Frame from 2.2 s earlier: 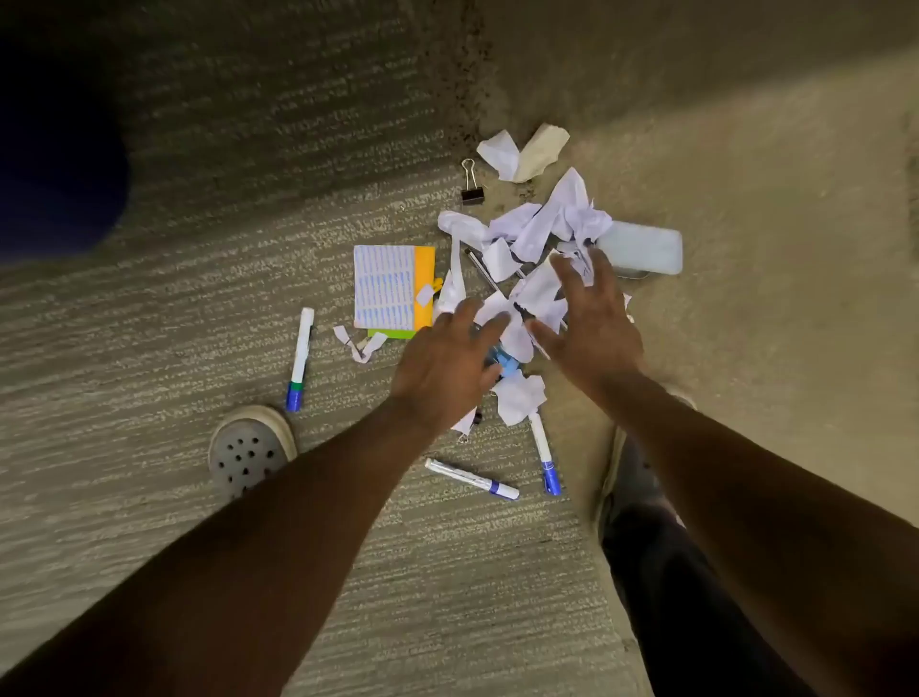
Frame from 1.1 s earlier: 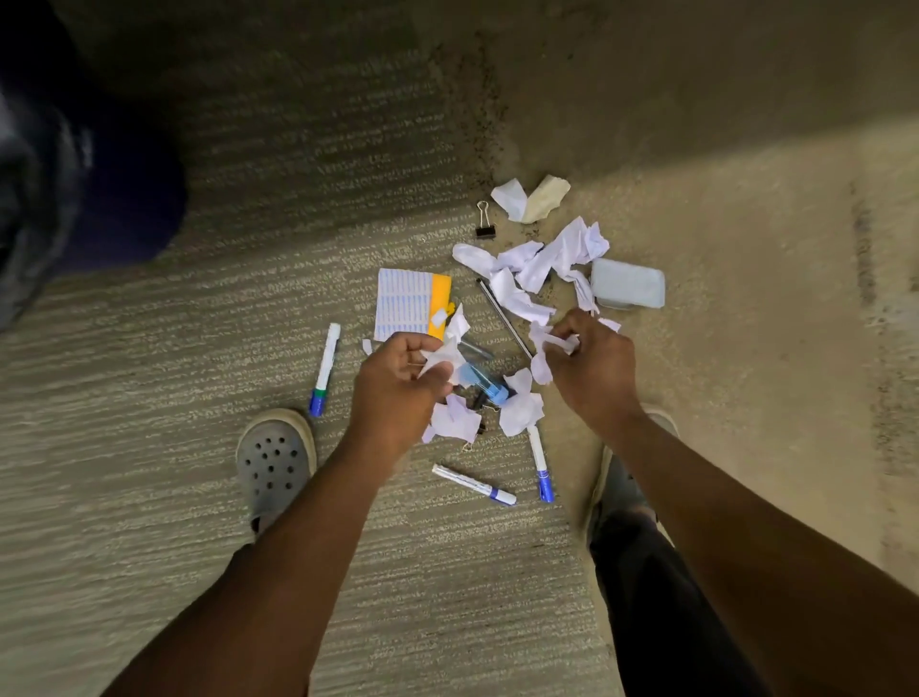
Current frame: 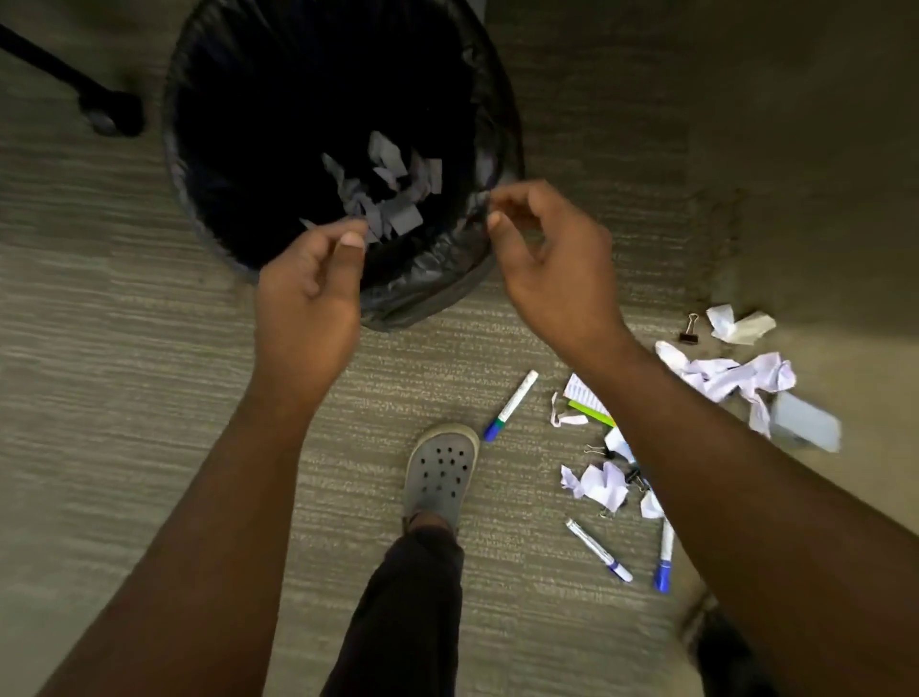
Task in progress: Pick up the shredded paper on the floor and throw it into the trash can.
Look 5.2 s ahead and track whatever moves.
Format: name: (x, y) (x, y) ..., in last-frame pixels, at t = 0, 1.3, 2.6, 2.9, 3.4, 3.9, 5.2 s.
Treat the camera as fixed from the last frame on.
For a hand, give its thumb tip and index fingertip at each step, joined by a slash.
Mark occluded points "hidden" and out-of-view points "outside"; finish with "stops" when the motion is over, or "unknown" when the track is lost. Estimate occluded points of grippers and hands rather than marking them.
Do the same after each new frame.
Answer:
bunch of thin white paper shreds: (566, 414) (570, 425) (592, 405) (621, 389) (581, 432) (472, 249) (339, 220)
bunch of white paper scraps: (602, 486) (591, 489) (625, 406) (631, 404) (666, 426) (639, 220) (378, 190)
left hand: (351, 235)/(367, 222) (559, 436)/(559, 436) (600, 409)/(600, 402) (624, 398)/(618, 389) (597, 420)/(595, 426) (466, 228)/(481, 222) (240, 118)/(275, 139)
right hand: (496, 212)/(490, 195) (614, 497)/(605, 474) (629, 418)/(634, 406) (623, 413)/(638, 391) (662, 424)/(663, 418) (601, 198)/(597, 212) (436, 43)/(413, 69)

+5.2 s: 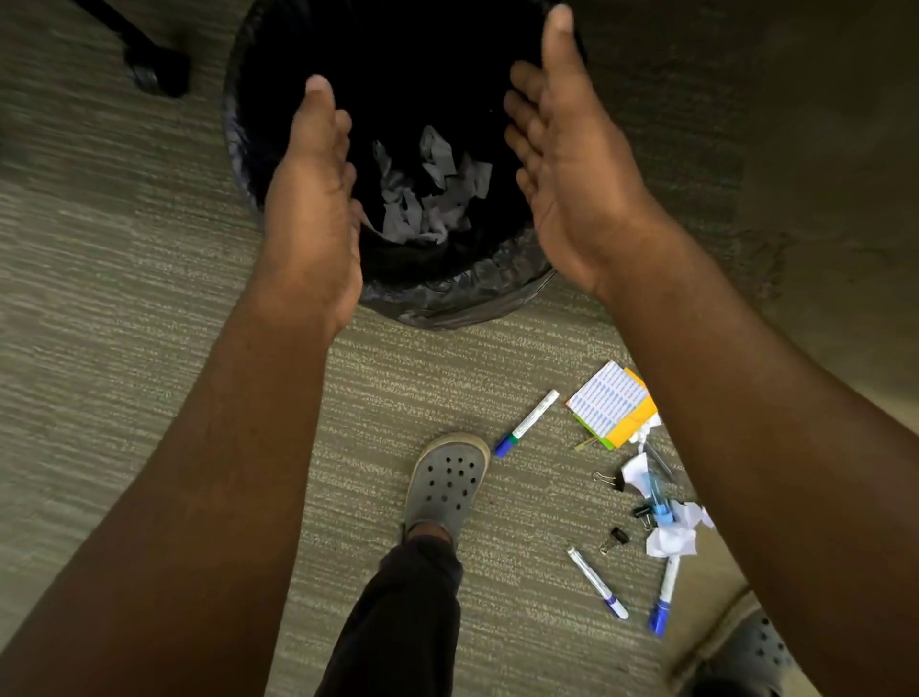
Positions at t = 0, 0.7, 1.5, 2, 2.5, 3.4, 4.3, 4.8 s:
bunch of crumpled white paper: (694, 392) (694, 392) (708, 409) (707, 391) (751, 377) (742, 307) (410, 207) hidden
large bunch of crumpled white paper: (783, 428) (783, 428) (792, 432) (801, 438) (775, 421) (885, 345) (434, 212) hidden
left hand: (327, 91)/(346, 118) (607, 486)/(609, 482) (722, 416)/(719, 400) (720, 402)/(704, 394) (749, 376)/(755, 361) (774, 297)/(770, 272) (383, 173)/(372, 123) (607, 439)/(612, 422)
right hand: (555, 39)/(509, 65) (672, 493)/(665, 502) (708, 450)/(729, 415) (798, 461)/(802, 443) (769, 426)/(811, 406) (861, 354)/(909, 397) (422, 120)/(437, 104) (835, 434)/(791, 444)

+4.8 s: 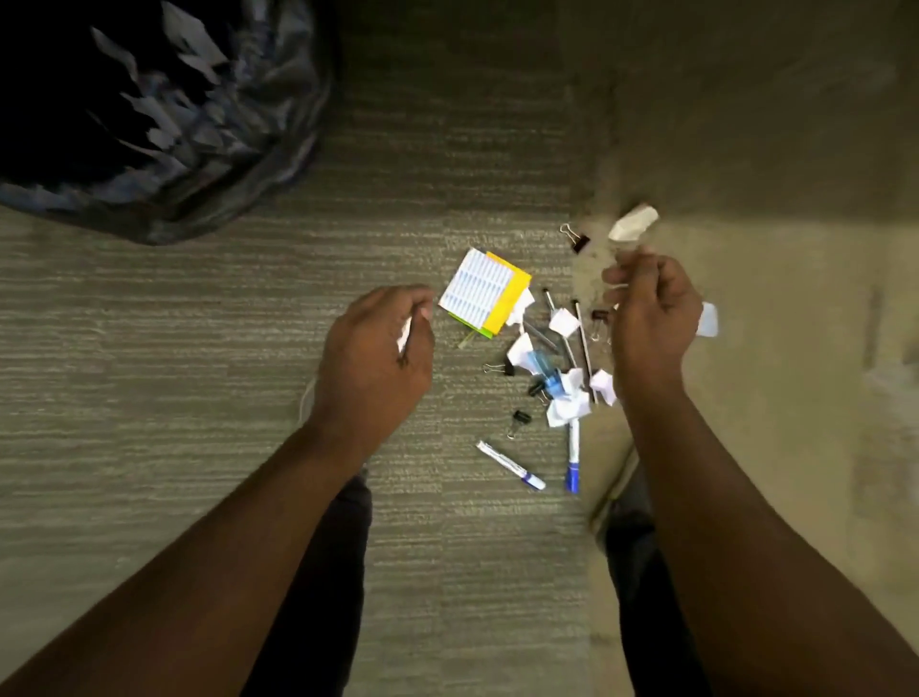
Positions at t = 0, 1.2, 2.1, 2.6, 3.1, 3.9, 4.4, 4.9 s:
bunch of torn white paper pieces: (569, 402) (588, 410) (630, 332) (629, 335) (606, 339) (621, 360) (582, 417) (582, 430)
long crumpled white paper scraps: hidden (670, 364) (669, 388) (673, 392) (670, 394) (644, 410) (643, 412) (655, 409)
left hand: (422, 310)/(430, 293) (571, 442)/(606, 412) (629, 335)/(638, 310) (631, 334)/(611, 329) (618, 335)/(629, 327) (637, 360)/(614, 353) (582, 413)/(570, 403) (585, 432)/(578, 420)
right hand: (647, 250)/(612, 272) (647, 388)/(655, 376) (676, 389)/(683, 378) (680, 388)/(689, 387) (681, 380)/(678, 381) (642, 411)/(659, 398) (651, 407)/(662, 393) (653, 412)/(664, 419)

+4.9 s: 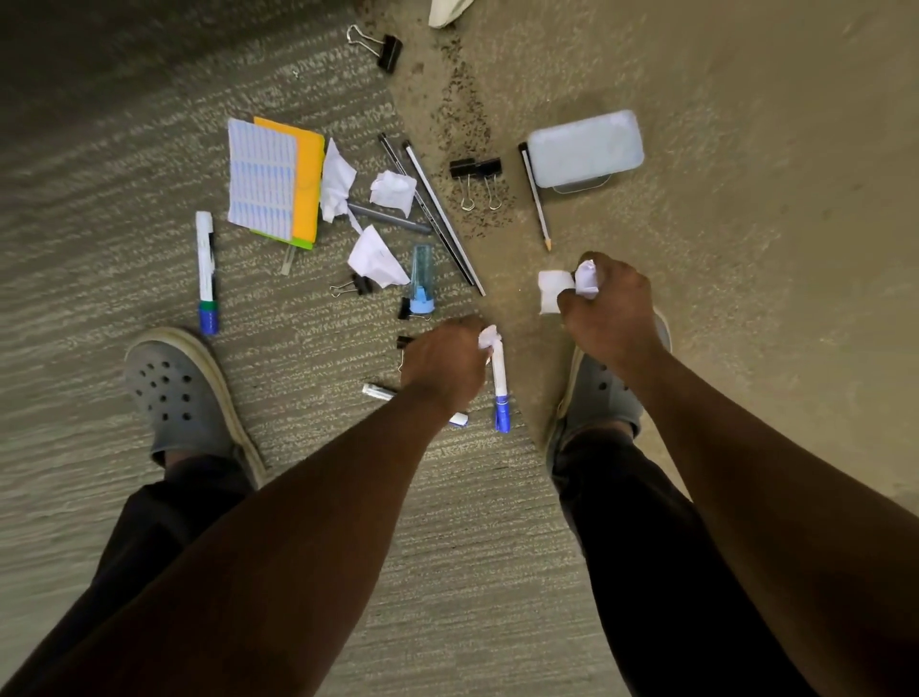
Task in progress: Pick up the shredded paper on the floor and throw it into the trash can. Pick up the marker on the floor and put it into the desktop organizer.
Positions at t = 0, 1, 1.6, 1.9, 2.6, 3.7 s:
stack of colored note papers: (276, 183) (276, 183) (276, 183) (276, 183) (276, 183) (232, 157)
long crumpled white paper scraps: (570, 285) hidden hidden outside hidden hidden

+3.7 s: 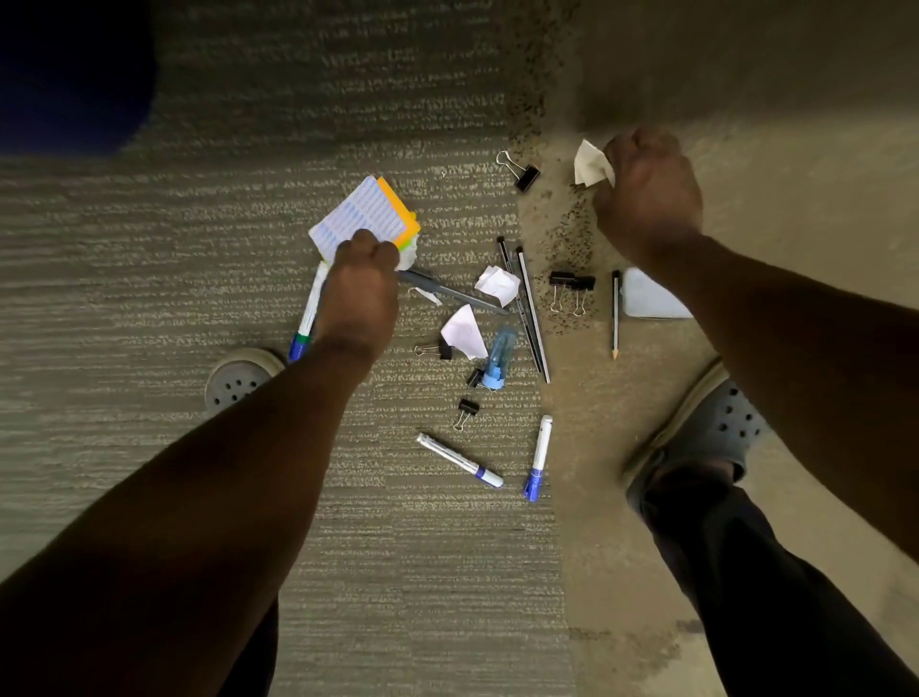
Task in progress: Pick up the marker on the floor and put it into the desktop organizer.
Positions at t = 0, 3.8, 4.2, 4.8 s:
stack of colored note papers: (365, 224) (320, 168) stops
triangular white paper scrap: (464, 332) (464, 332) (457, 319) (532, 337)
thin white paper strip: (428, 296) (428, 296) (428, 296) (290, 132)
right hand: (616, 176)/(622, 146) (471, 361)/(480, 332) (471, 334)/(463, 321) (541, 332)/(557, 347)

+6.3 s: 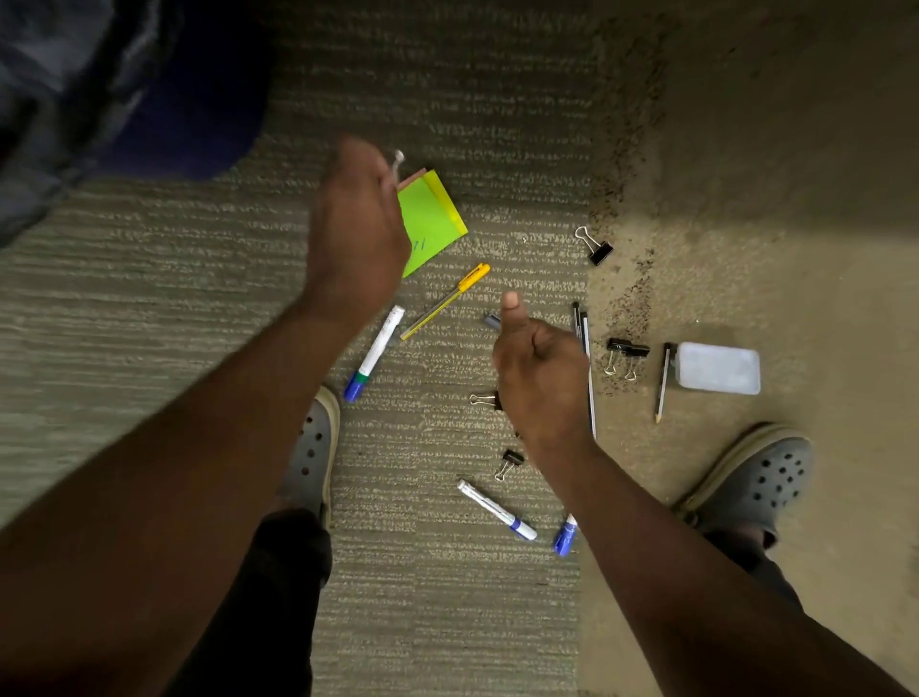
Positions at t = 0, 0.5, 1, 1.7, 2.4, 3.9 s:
white marker with blue cap and green band: (373, 354) (373, 354) (373, 354) (386, 334) (382, 361) (472, 501)
white marker with blue cap: (566, 535) (566, 535) (566, 535) (566, 535) (566, 535) (585, 515)
yellow pen: (445, 300) (445, 300) (445, 300) (445, 300) (474, 294) (577, 381)

